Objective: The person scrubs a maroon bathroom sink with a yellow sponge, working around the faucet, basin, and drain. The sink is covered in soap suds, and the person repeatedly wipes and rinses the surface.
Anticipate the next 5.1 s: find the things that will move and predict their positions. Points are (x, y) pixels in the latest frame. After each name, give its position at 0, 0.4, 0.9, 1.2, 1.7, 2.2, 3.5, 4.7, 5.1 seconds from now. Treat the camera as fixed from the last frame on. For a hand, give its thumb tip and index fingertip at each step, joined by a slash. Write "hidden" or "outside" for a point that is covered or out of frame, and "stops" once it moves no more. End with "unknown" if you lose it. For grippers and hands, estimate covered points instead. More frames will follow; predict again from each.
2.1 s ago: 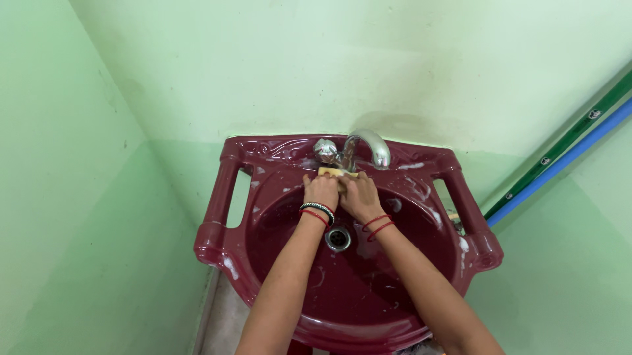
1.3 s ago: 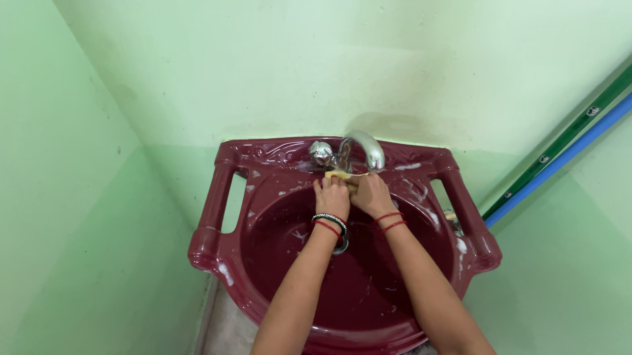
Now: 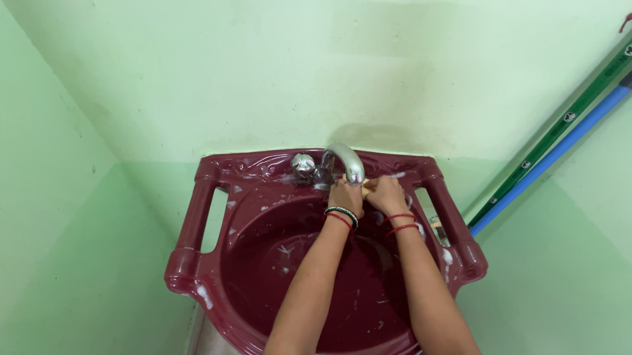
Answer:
yellow sponge with green scouring side: (364, 189) (365, 186) (371, 191) (371, 188) (374, 189) (360, 184) (358, 182) (360, 160) (367, 156)
left hand: (357, 204)/(356, 186) (356, 202)/(358, 190) (362, 206)/(365, 192) (362, 207)/(365, 188) (368, 210)/(370, 188) (352, 194)/(349, 184) (360, 218)/(349, 182) (363, 207)/(353, 170) (371, 218)/(359, 176)
right hand: (365, 191)/(366, 182) (370, 192)/(365, 181) (381, 201)/(375, 187) (381, 191)/(375, 184) (387, 195)/(380, 187) (368, 192)/(356, 178) (364, 189)/(358, 179) (364, 179)/(360, 161) (363, 180)/(361, 160)

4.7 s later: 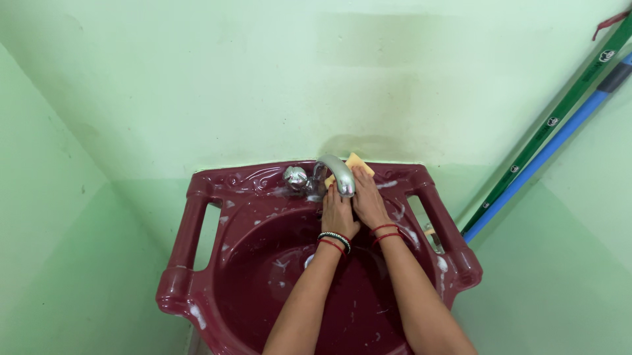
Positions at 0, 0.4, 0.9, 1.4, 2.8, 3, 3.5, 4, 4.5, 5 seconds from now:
yellow sponge with green scouring side: (352, 171) (358, 166) (357, 170) (363, 179) (367, 197) (363, 195) (374, 210) (366, 208) stops
left hand: (356, 217)/(345, 181) (364, 228)/(351, 186) (363, 229)/(349, 186) (369, 231)/(356, 188) (364, 227)/(363, 199) (364, 227)/(364, 196) (365, 212)/(367, 209) (358, 209)/(358, 201) (353, 202)/(356, 201) (353, 203)/(355, 194)
right hand: (356, 189)/(351, 171) (355, 190)/(352, 170) (360, 194)/(353, 173) (369, 192)/(360, 177) (382, 193)/(374, 190) (375, 193)/(372, 188) (380, 223)/(383, 204) (371, 221)/(372, 198) stops

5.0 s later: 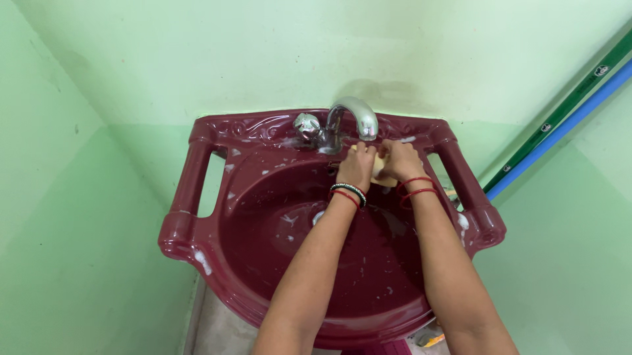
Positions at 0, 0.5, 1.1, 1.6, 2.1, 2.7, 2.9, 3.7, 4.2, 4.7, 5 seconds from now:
yellow sponge with green scouring side: (377, 167) (382, 164) (403, 166) (390, 146) (408, 158) (388, 148) (384, 145) (367, 140) (352, 148) (339, 150) (333, 153)
left hand: (366, 161)/(369, 152) (370, 162)/(373, 151) (394, 174)/(399, 167) (390, 179)/(391, 149) (416, 194)/(407, 170) (386, 173)/(387, 162) (386, 181)/(383, 152) (371, 164)/(367, 148) (369, 164)/(359, 149) (364, 167)/(340, 147) (363, 168)/(337, 149)
right hand: (379, 178)/(383, 157) (384, 177)/(387, 156) (412, 164)/(417, 161) (402, 143)/(403, 140) (428, 149)/(433, 150) (397, 151)/(401, 152) (394, 144)/(398, 148) (378, 145)/(379, 145) (373, 153)/(367, 148) (361, 154)/(353, 144) (353, 160)/(346, 147)

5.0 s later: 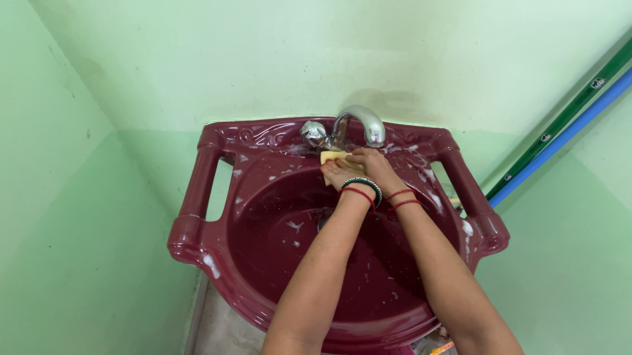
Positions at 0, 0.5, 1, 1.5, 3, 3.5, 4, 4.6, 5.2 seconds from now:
yellow sponge with green scouring side: (335, 161) (325, 157) (310, 154) (305, 150) (287, 160) (267, 168) (281, 163) (297, 170) (297, 185)
left hand: (364, 176)/(338, 157) (350, 170)/(329, 153) (332, 169)/(314, 154) (312, 172)/(305, 157) (284, 162)/(277, 154) (284, 183)/(271, 177) (280, 162)/(275, 155) (301, 177)/(294, 166) (293, 180)/(291, 178)
right hand: (354, 168)/(347, 155) (340, 168)/(337, 155) (330, 183)/(324, 158) (322, 188)/(313, 158) (316, 188)/(291, 163) (296, 204)/(283, 179) (312, 188)/(288, 166) (316, 188)/(305, 178) (310, 212)/(308, 205)

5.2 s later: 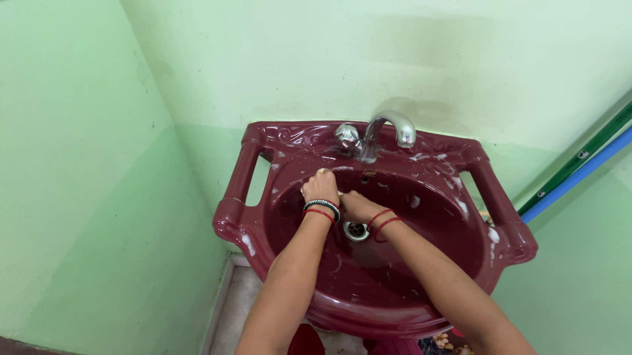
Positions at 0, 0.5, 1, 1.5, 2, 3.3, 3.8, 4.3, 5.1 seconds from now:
yellow sponge with green scouring side: (332, 187) (343, 168) (358, 170) (356, 164) (374, 149) (387, 129) (390, 128) (372, 137) (371, 155)
left hand: (328, 182)/(326, 180) (345, 184)/(347, 167) (347, 190)/(358, 166) (345, 194)/(352, 165) (361, 196)/(367, 163) (389, 167)/(378, 130) (396, 172)/(376, 124) (382, 179)/(362, 135) (370, 182)/(358, 159)
right hand: (342, 214)/(340, 208) (354, 195)/(345, 183) (370, 177)/(366, 177) (358, 177)/(365, 172) (382, 165)/(380, 147) (402, 147)/(409, 115) (407, 146)/(413, 121) (384, 165)/(380, 136) (376, 155)/(382, 148)

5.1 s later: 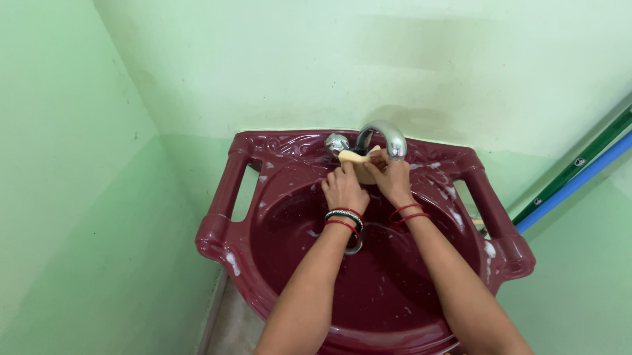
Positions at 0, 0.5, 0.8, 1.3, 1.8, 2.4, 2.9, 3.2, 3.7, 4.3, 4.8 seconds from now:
yellow sponge with green scouring side: (361, 164) (360, 166) (362, 172) (364, 170) (360, 171) (370, 177) (379, 172) (383, 173) stops
left hand: (361, 191)/(348, 167) (355, 190)/(357, 167) (363, 196)/(358, 174) (361, 199)/(357, 171) (356, 197)/(354, 173) (361, 196)/(363, 183) (375, 203)/(379, 175) (387, 208)/(384, 178) (395, 211)/(383, 177) (398, 211)/(382, 172) (392, 210)/(383, 175)
right hand: (367, 163)/(372, 156) (370, 171)/(373, 171) (376, 173)/(376, 169) (376, 175)/(376, 174) (373, 175)/(370, 174) (379, 189)/(379, 174) (395, 174)/(392, 170) (398, 173)/(395, 168) (406, 176)/(419, 161) (405, 161)/(407, 158) (397, 169)/(397, 169)

